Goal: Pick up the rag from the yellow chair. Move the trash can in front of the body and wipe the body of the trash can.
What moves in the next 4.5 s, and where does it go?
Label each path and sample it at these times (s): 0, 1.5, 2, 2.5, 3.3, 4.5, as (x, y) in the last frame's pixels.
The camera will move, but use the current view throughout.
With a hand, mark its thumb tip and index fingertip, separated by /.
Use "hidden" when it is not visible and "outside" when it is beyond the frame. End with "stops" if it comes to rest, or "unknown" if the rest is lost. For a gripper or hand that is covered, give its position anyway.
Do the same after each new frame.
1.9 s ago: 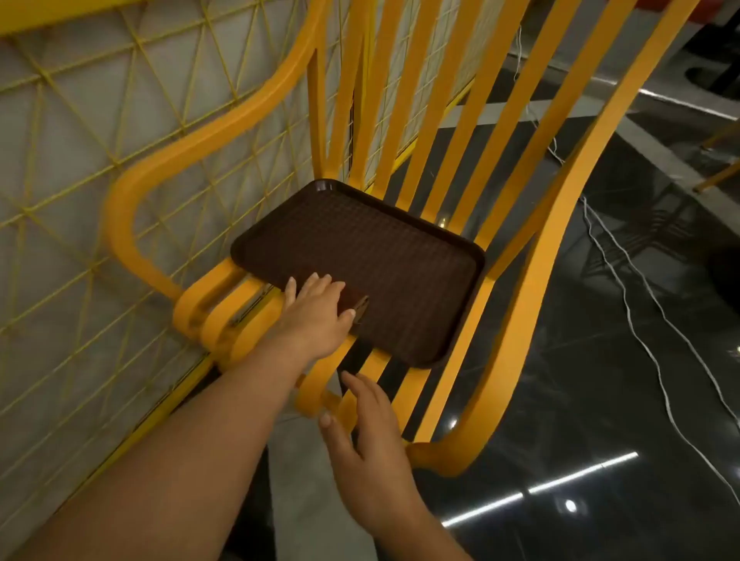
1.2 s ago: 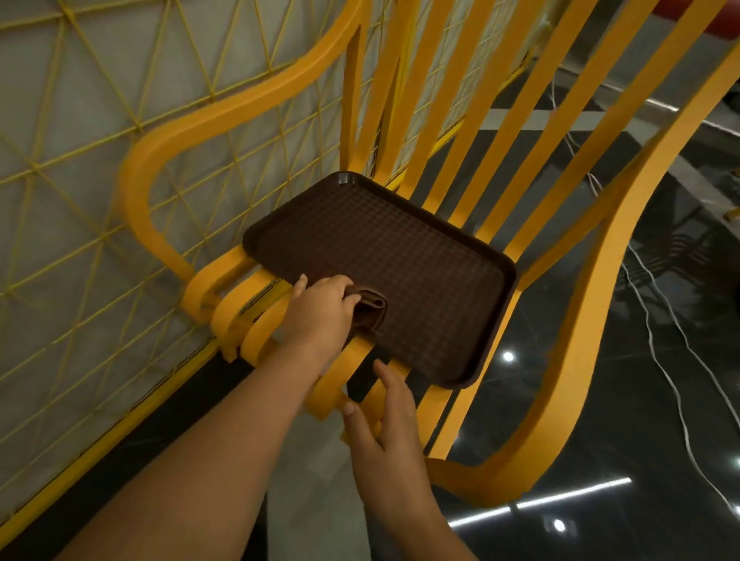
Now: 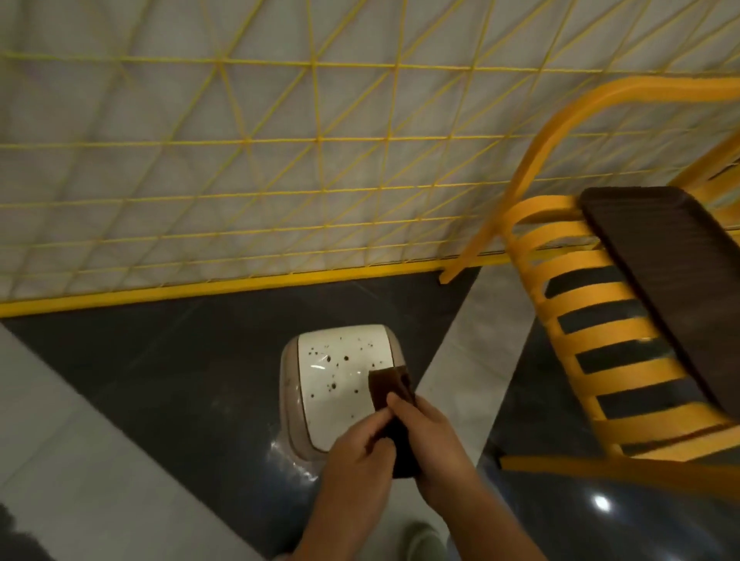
dark brown rag: (393, 411) (421, 424) (415, 447) (416, 444) (416, 441) (412, 390)
beige trash can with speckled white lid: (341, 391) (345, 378) (342, 378) (344, 378) (342, 378) (339, 374)
left hand: (387, 433)/(404, 397) (359, 451)/(358, 445) (358, 448)/(352, 438) unknown
right hand: (388, 397)/(381, 389) (423, 414)/(422, 401) (416, 434)/(415, 426) unknown

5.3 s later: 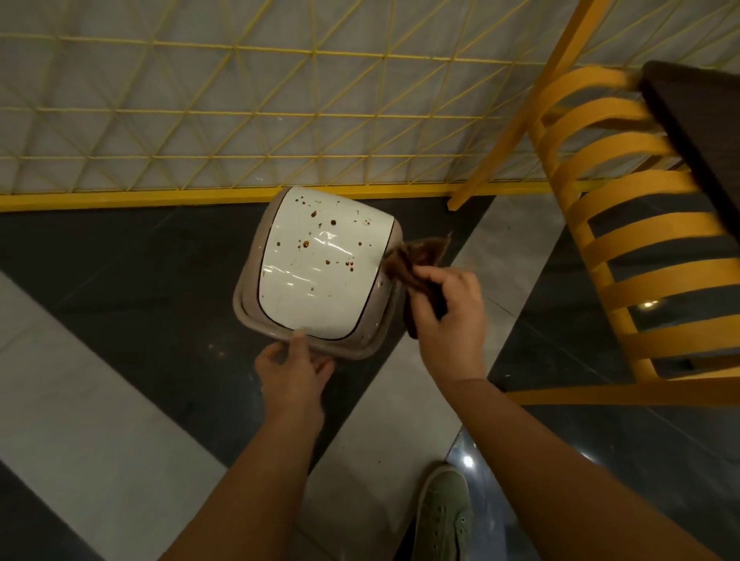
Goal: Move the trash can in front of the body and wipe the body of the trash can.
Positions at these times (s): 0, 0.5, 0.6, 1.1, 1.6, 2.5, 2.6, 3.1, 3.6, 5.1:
dark brown rag: (416, 272) (384, 281) (396, 285) (383, 315) (356, 341) (384, 303) (389, 286) (378, 312) (356, 298) (370, 326)
beige trash can with speckled white lid: (319, 272) (312, 264) (312, 264) (308, 266) (311, 263) (311, 265) (308, 265) (306, 268) (305, 263) (310, 267)
left hand: (310, 332)/(298, 330) (328, 347)/(300, 333) (330, 349)/(303, 335) (324, 350)/(299, 335) (321, 352)/(294, 340) (322, 347)/(292, 333) (324, 348)/(293, 333) stops
right hand: (415, 292)/(415, 269) (388, 302)/(380, 289) (392, 304)/(385, 290) (374, 324)/(367, 310) (351, 352)/(348, 343) (385, 296)/(382, 283) (395, 271)/(392, 258) (386, 290)/(376, 282) (355, 318)/(347, 304) (376, 305)/(373, 295)

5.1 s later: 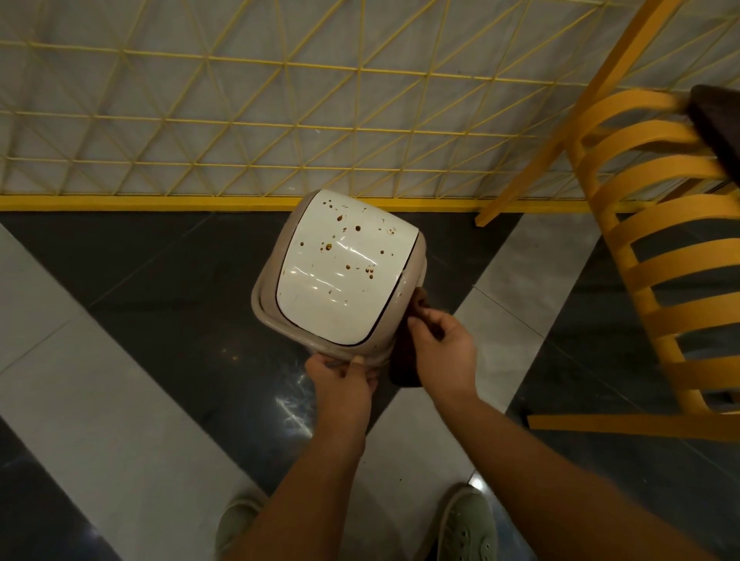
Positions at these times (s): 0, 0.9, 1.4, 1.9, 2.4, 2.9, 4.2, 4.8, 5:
dark brown rag: (406, 339) (401, 343) (411, 322) (404, 322) (415, 276) (411, 270) (365, 348) (379, 324) (404, 316)
beige trash can with speckled white lid: (340, 276) (341, 273) (340, 273) (338, 269) (337, 268) (336, 268) (320, 255) (325, 261) (330, 263)
left hand: (363, 356)/(339, 342) (358, 355)/(326, 341) (359, 354)/(317, 334) (359, 349)/(321, 331) (354, 349)/(317, 329) (356, 347)/(318, 329) (321, 335)/(318, 332) (310, 338)/(308, 334) (312, 337)/(309, 331)
right hand: (413, 318)/(410, 308) (396, 352)/(399, 322) (411, 323)/(406, 308) (404, 322)/(403, 311) (416, 283)/(419, 264) (409, 269)/(412, 251) (359, 335)/(359, 322) (379, 332)/(371, 323) (400, 310)/(396, 297)

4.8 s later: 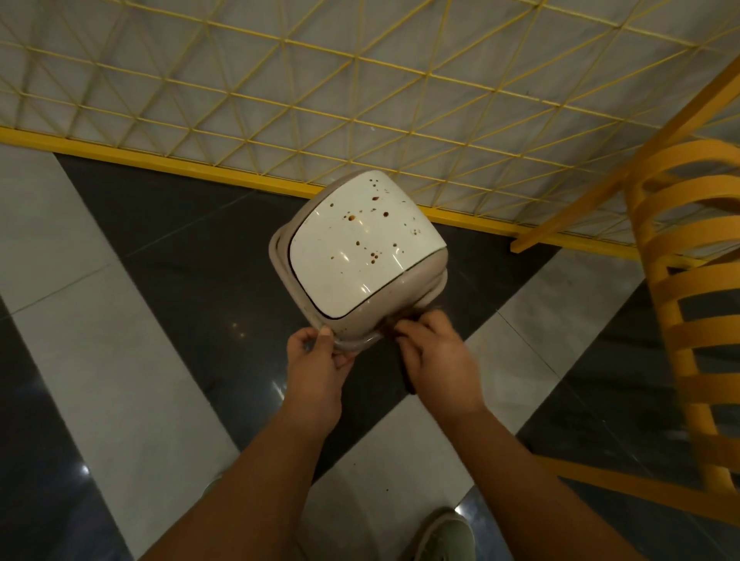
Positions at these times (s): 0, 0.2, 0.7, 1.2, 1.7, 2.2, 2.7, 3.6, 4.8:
dark brown rag: (401, 330) (427, 327) (449, 328) (392, 332) (363, 342) (365, 344) (416, 289) (415, 368) (418, 344)
left hand: (330, 330)/(328, 326) (332, 330)/(329, 323) (320, 323)/(330, 321) (354, 334)/(351, 322) (348, 341)/(352, 323) (347, 341)/(349, 326) (367, 339)/(348, 327) (351, 330)/(332, 315) (340, 336)/(339, 325)
right hand: (399, 338)/(393, 327) (425, 321)/(422, 306) (456, 306)/(461, 287) (390, 356)/(385, 332) (366, 382)/(359, 340) (372, 387)/(365, 342) (422, 316)/(412, 288) (424, 349)/(422, 329) (420, 324)/(416, 308)

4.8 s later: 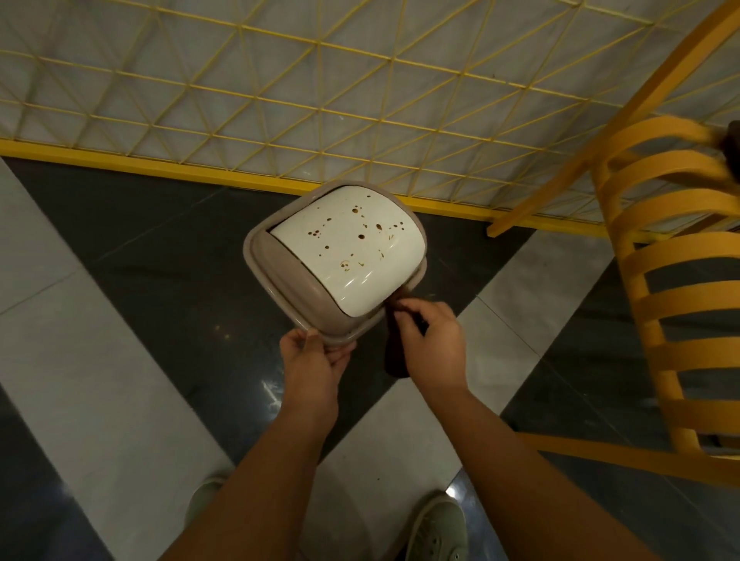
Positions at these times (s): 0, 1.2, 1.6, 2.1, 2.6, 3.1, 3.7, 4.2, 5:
dark brown rag: (398, 333) (351, 336) (389, 324) (416, 320) (414, 322) (389, 340) (392, 346) (414, 257) (405, 297)
left hand: (319, 330)/(317, 319) (335, 330)/(326, 324) (336, 331)/(320, 319) (333, 328)/(318, 315) (326, 323)/(316, 312) (346, 319)/(326, 313) (348, 324)/(317, 313) (336, 326)/(310, 312) (341, 329)/(313, 310)
right hand: (399, 313)/(394, 298) (347, 348)/(339, 327) (383, 328)/(377, 311) (419, 312)/(416, 297) (415, 317)/(410, 305) (387, 336)/(376, 327) (400, 329)/(396, 314) (417, 251)/(417, 235) (411, 284)/(410, 271)

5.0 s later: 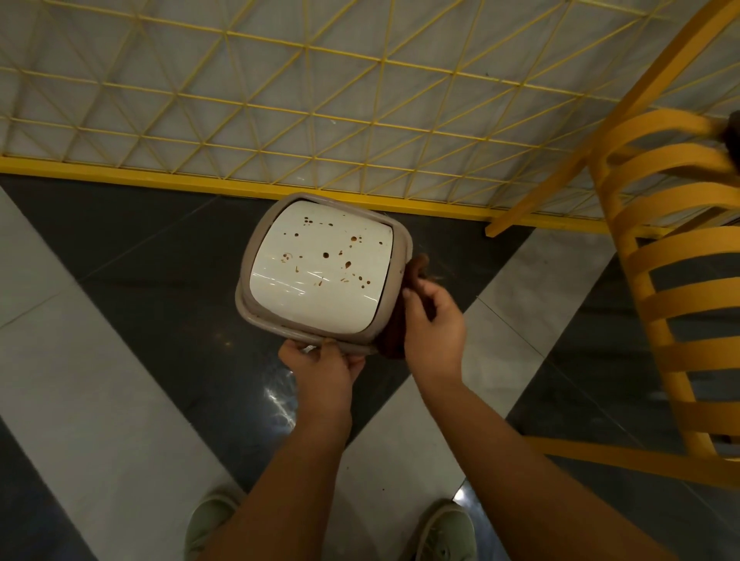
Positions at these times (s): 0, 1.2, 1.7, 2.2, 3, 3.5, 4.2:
dark brown rag: (404, 304) (381, 349) (386, 324) (364, 335) (391, 311) (402, 310) (372, 335)
left hand: (338, 339)/(310, 321) (325, 329)/(308, 318) (332, 331)/(320, 319) (323, 334)/(314, 320) (315, 336)/(316, 329) (309, 340)/(311, 333) (314, 342)/(317, 335)
right hand: (409, 291)/(408, 277) (380, 338)/(379, 319) (383, 336)/(375, 322) (369, 371)/(358, 343) (387, 315)/(395, 287) (408, 305)/(409, 288) (371, 354)/(362, 339)

